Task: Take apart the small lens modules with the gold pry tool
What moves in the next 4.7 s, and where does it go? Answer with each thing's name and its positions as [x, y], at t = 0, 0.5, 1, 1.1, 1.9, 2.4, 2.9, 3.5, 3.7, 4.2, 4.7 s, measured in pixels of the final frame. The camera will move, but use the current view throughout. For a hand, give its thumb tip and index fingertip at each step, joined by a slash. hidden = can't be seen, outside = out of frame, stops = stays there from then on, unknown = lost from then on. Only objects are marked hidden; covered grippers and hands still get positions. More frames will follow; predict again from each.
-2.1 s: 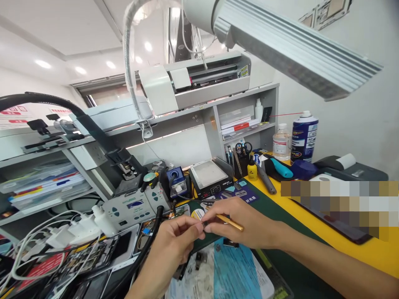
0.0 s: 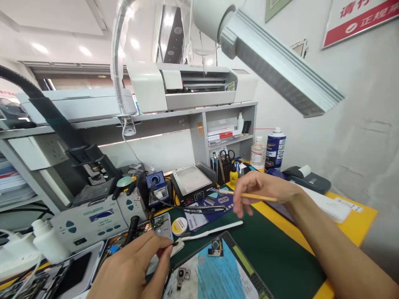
gold pry tool: [253, 197] [228, 202] [211, 205] [209, 206] [213, 216] stops
thin silver metal tool: hidden hidden hidden hidden [200, 210] [201, 207] [221, 172] [208, 197] [204, 203] [201, 206] [201, 206]
left hand: [170, 250]/[172, 248] [164, 244]/[168, 247] [159, 242]/[166, 244] [159, 242]/[166, 244] [160, 243]/[166, 248] [164, 245]/[171, 252] [166, 245]/[170, 250] [165, 245]/[170, 247] [164, 245]/[169, 248] [161, 243]/[166, 248] [170, 244]/[172, 255]

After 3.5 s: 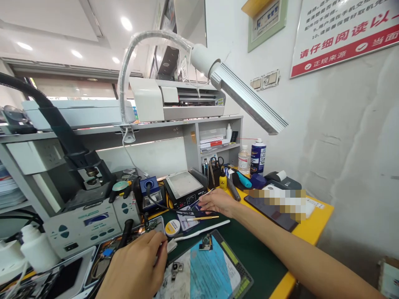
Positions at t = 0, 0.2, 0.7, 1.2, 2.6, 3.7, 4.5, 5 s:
silver dual-lens camera module: [177, 269] [177, 269] [177, 269] [177, 269] [177, 269] [181, 265] [180, 234] [180, 234]
thin silver metal tool: [199, 199] [196, 205] [193, 208] [193, 208] hidden hidden hidden hidden
left hand: [161, 241]/[165, 244] [160, 241]/[163, 246] [157, 240]/[161, 246] [166, 240]/[167, 251] [171, 253]/[175, 252] [176, 266]/[179, 265] [180, 235]/[179, 235] [180, 234]/[178, 234]
right hand: [197, 197]/[196, 198] [198, 197]/[198, 198] [203, 202]/[203, 198] [204, 190]/[204, 190] [183, 225]/[189, 232] [182, 234]/[188, 236] [184, 236]/[186, 239] [184, 236]/[185, 240]

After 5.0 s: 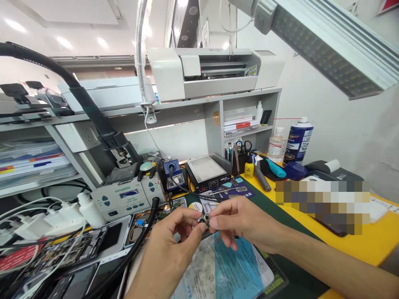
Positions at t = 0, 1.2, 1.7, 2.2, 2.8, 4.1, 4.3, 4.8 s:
silver dual-lens camera module: [204, 220] [206, 229] [206, 231] [207, 232] [209, 231] [215, 226] [214, 230] [213, 229]
left hand: [206, 221]/[203, 220] [209, 224]/[208, 228] [207, 228]/[207, 229] [205, 230]/[211, 230] [203, 232]/[212, 232] [201, 233]/[217, 229] [202, 235]/[215, 231] [203, 234]/[212, 228]
right hand: [209, 224]/[210, 228] [206, 231]/[209, 236] [212, 233]/[207, 232] [215, 234]/[209, 234] [217, 234]/[213, 238] [224, 234]/[220, 234] [222, 234]/[218, 230] [222, 233]/[217, 233]

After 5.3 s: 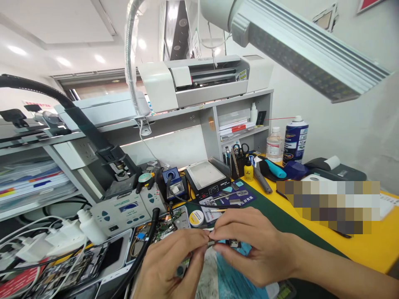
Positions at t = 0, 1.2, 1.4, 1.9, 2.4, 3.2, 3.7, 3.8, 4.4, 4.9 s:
silver dual-lens camera module: [211, 242] [210, 243] [211, 243] [212, 243] [211, 240] [205, 244] [207, 251] stops
left hand: [201, 246]/[211, 243] [202, 245]/[210, 240] [202, 247]/[212, 242] [203, 248]/[213, 244] [202, 247]/[210, 234] [199, 250]/[208, 240] [199, 254]/[207, 247] stops
right hand: [220, 246]/[212, 242] [222, 246]/[216, 249] [220, 246]/[214, 248] [221, 247]/[216, 249] [221, 245]/[215, 245] [217, 242]/[212, 244] [217, 248]/[211, 248] stops

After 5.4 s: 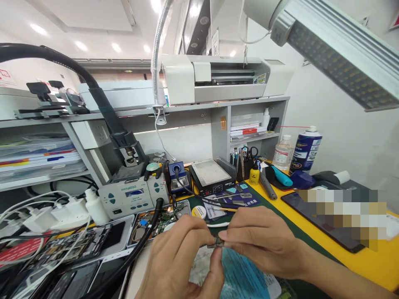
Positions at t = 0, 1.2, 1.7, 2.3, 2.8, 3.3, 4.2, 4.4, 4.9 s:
silver dual-lens camera module: [216, 244] [219, 247] [218, 250] [219, 252] [222, 249] [226, 247] [225, 238] [226, 237] [227, 240]
right hand: [230, 242]/[220, 240] [230, 246]/[220, 241] [229, 250]/[220, 244] [229, 250]/[220, 246] [229, 250]/[221, 245] [236, 250]/[226, 245] [234, 243]/[228, 242] [234, 241]/[228, 242] [237, 241]/[233, 246]

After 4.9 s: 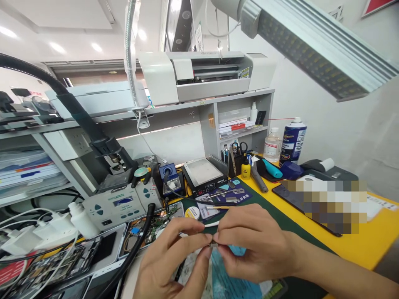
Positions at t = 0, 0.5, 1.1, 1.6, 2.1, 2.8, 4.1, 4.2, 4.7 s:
silver dual-lens camera module: [213, 243] [213, 241] [213, 243] [210, 248] [212, 254] [211, 250] [207, 261] [206, 259] [203, 254]
left hand: [200, 248]/[211, 242] [200, 246]/[212, 246] [205, 248]/[214, 246] [212, 239]/[210, 249] [208, 246]/[209, 257] [207, 243]/[208, 254] [209, 251]/[201, 256] [212, 244]/[202, 252] [210, 244]/[205, 244]
right hand: [223, 243]/[219, 249] [223, 243]/[219, 245] [221, 246]/[218, 246] [210, 246]/[210, 248] [214, 249]/[214, 252] [212, 246]/[212, 248] [216, 224]/[215, 229] [215, 224]/[215, 229] [219, 221]/[217, 228]

